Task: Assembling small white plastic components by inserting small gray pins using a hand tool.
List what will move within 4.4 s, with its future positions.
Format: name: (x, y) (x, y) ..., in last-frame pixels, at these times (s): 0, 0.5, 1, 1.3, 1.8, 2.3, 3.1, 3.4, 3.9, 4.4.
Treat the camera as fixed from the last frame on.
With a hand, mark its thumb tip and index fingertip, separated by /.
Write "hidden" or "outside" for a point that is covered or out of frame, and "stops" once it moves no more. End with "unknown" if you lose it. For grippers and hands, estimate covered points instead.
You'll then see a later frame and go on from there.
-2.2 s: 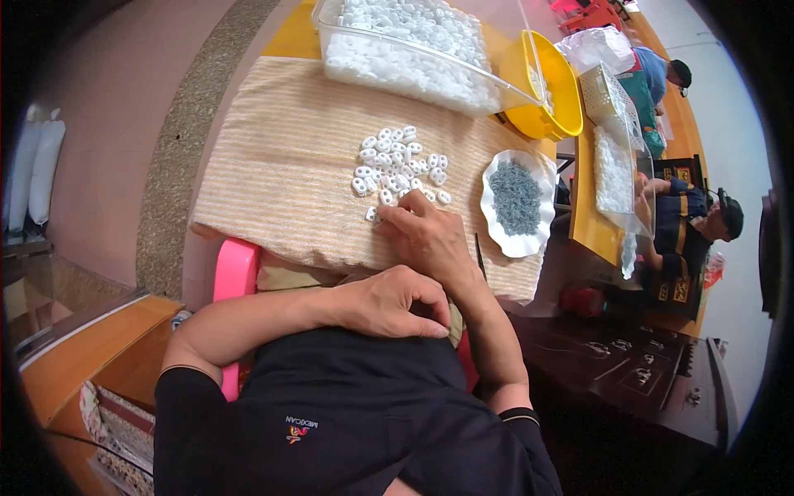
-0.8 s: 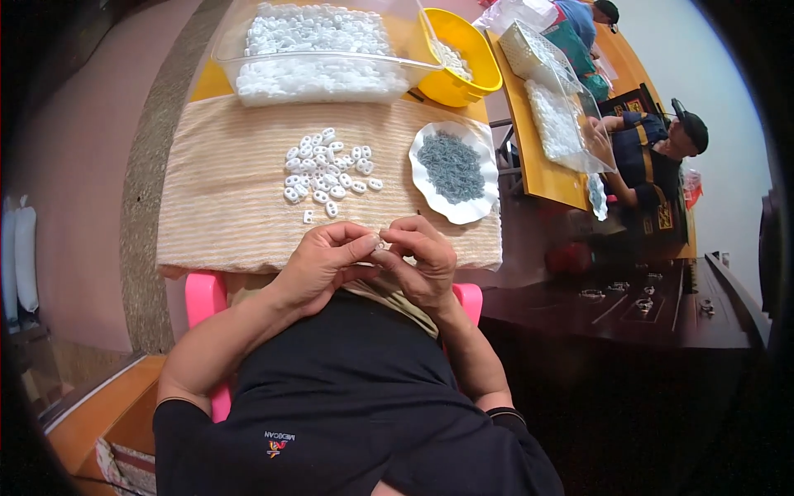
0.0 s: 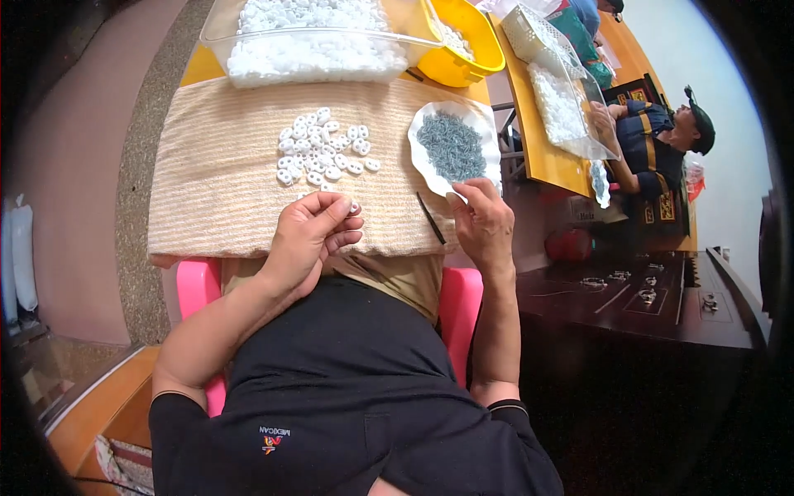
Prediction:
tiny gray pin: hidden hidden hidden hidden hidden hidden hidden (457, 198) (460, 192) (472, 182)
right hand: (457, 197)/(460, 186) (450, 210)/(459, 189) (451, 210)/(456, 187) (450, 209)/(456, 182) (447, 209)/(454, 180) (443, 208)/(452, 191) (451, 204)/(455, 200) (456, 203)/(460, 200) (463, 196)/(465, 192) (469, 189)/(471, 184)

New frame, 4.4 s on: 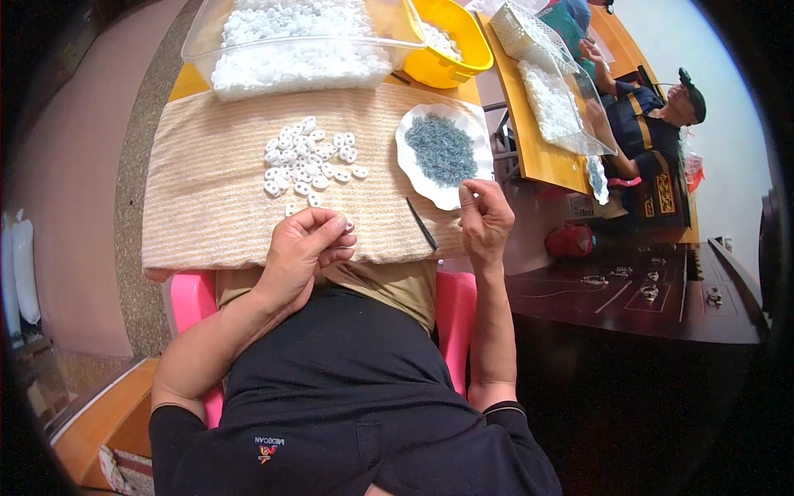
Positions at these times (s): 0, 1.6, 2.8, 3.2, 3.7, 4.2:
tiny gray pin: (463, 184) (365, 226) (364, 229) hidden hidden hidden
left hand: (339, 219)/(342, 223) (350, 230)/(353, 224) (352, 232)/(355, 226) (353, 236)/(356, 230) (351, 233)/(355, 226) (346, 226)/(348, 220)
right hand: (460, 190)/(462, 185) (373, 228)/(367, 226) (372, 230)/(366, 231) (368, 234)/(364, 237) (367, 230)/(362, 232) (375, 207)/(373, 202)

